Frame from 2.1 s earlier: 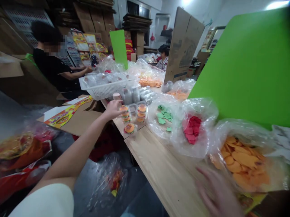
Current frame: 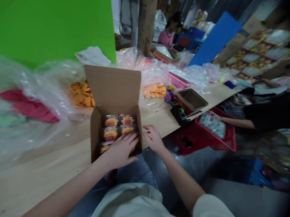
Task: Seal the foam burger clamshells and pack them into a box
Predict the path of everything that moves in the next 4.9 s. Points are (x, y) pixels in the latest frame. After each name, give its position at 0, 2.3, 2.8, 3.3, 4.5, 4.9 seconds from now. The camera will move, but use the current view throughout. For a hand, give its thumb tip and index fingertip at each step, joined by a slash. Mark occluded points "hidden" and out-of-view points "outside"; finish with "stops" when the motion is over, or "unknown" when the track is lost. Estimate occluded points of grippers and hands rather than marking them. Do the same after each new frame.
clear plastic divider tray: hidden (211, 125) (207, 130) (240, 117) (116, 136) (112, 137)
foam burger clamshell: (107, 148) hidden hidden hidden (102, 156) (102, 156)
right hand: (145, 132)/(143, 127) (205, 127)/(205, 128) (202, 131)/(201, 132) (262, 125)/(255, 113) (130, 113)/(132, 111) (128, 108)/(131, 106)

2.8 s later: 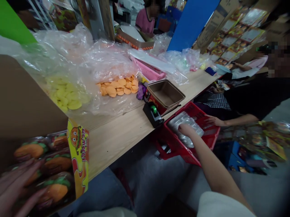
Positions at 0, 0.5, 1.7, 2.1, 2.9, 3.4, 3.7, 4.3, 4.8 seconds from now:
clear plastic divider tray: (186, 128) (216, 126) (8, 187) outside outside outside outside outside outside
right hand: (181, 130)/(180, 131) (251, 144)/(237, 120) (34, 139)/(48, 131) (9, 137)/(31, 126) outside/(9, 99) outside/(6, 100) outside/(4, 95) (9, 147)/(27, 135) (11, 151)/(19, 143)

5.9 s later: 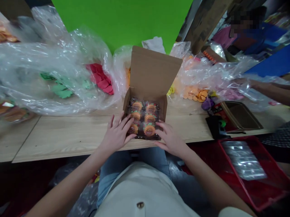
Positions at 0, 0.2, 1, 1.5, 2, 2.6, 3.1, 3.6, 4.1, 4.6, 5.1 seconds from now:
cardboard display box: (149, 96) (149, 96) (149, 96) (149, 96) (149, 96) (144, 102) (136, 101) (135, 98) (137, 102) (135, 103) (135, 103)
clear plastic divider tray: (144, 119) (144, 118) (144, 115) (146, 114) (148, 114) (148, 114) (135, 121) (136, 121) (136, 124) (130, 127) (130, 127)
left hand: (135, 135)/(135, 119) (137, 135)/(145, 127) (128, 137)/(136, 129) (126, 131)/(131, 128) (124, 127)/(123, 115) (121, 121)/(120, 110) (151, 144)/(157, 140) (154, 153)/(155, 142) (127, 140)/(127, 124) (88, 137)/(68, 125) outside
right hand: (155, 141)/(154, 132) (157, 139)/(158, 137) (161, 135)/(155, 129) (165, 134)/(156, 129) (166, 135)/(166, 123) (158, 123)/(160, 114) (158, 124)/(157, 117) (157, 125)/(161, 114) (151, 126)/(151, 116) unknown

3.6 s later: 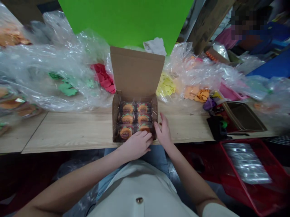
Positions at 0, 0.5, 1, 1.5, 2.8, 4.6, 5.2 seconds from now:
clear plastic divider tray: (136, 119) (136, 121) (130, 125) stops
foam burger clamshell: outside outside outside outside (142, 102) stops
foam burger clamshell: (10, 104) (10, 104) (10, 104) (10, 104) (63, 91) (126, 106) (125, 104)
foam burger clamshell: (26, 112) (26, 112) (26, 112) (26, 112) hidden (53, 125) (141, 112)
left hand: (153, 150)/(154, 140) (127, 136)/(127, 121) (90, 132)/(73, 119) outside (69, 100)/(57, 70) (55, 133)/(43, 115) (129, 143)/(131, 133)
right hand: (156, 123)/(160, 113) (151, 124)/(150, 114) unknown

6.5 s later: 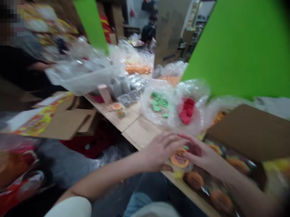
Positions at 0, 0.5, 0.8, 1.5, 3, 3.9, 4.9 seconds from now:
foam burger clamshell: (213, 149) (213, 149) (213, 149) (213, 149) (213, 149) (218, 153) (224, 150)
foam burger clamshell: (180, 158) (209, 159) (209, 163) (209, 163) (209, 163) (193, 126) (245, 179)
foam burger clamshell: (118, 107) (131, 117) (137, 122) (149, 135) outside (250, 212) outside
foam burger clamshell: (121, 113) (121, 113) (123, 119) (133, 140) (206, 183) (206, 183) hidden
right hand: (186, 151)/(181, 135) (218, 167)/(214, 152) (231, 164)/(229, 147) (152, 145)/(153, 128) outside/(265, 207) (233, 169)/(235, 152) outside

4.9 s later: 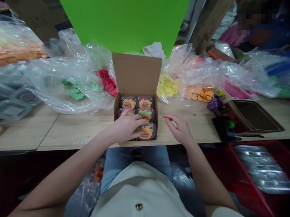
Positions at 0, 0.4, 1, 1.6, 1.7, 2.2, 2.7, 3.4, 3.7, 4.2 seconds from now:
cardboard display box: (137, 98) (137, 98) (138, 98) (137, 96) (137, 95) (138, 93) (137, 94) (137, 93) (134, 93) (131, 93)
foam burger clamshell: (126, 113) (124, 114) (118, 111) stops
foam burger clamshell: (146, 132) (145, 130) (142, 130) (133, 120) stops
left hand: (144, 131)/(147, 124) (147, 130)/(149, 124) (117, 140)/(116, 129) (116, 142)/(118, 139) (116, 141)/(119, 138) (118, 137)/(121, 134) (116, 138)/(122, 133) (122, 141)/(122, 133) (121, 140)/(122, 134) (112, 136)/(112, 132)
right hand: (168, 121)/(163, 118) (150, 135)/(149, 121) (156, 134)/(154, 126) (153, 141)/(154, 125) (153, 139)/(154, 125) (154, 134)/(157, 127) (155, 134)/(157, 130) (157, 135)/(152, 131) (153, 133)/(150, 130) (149, 131)/(149, 127)

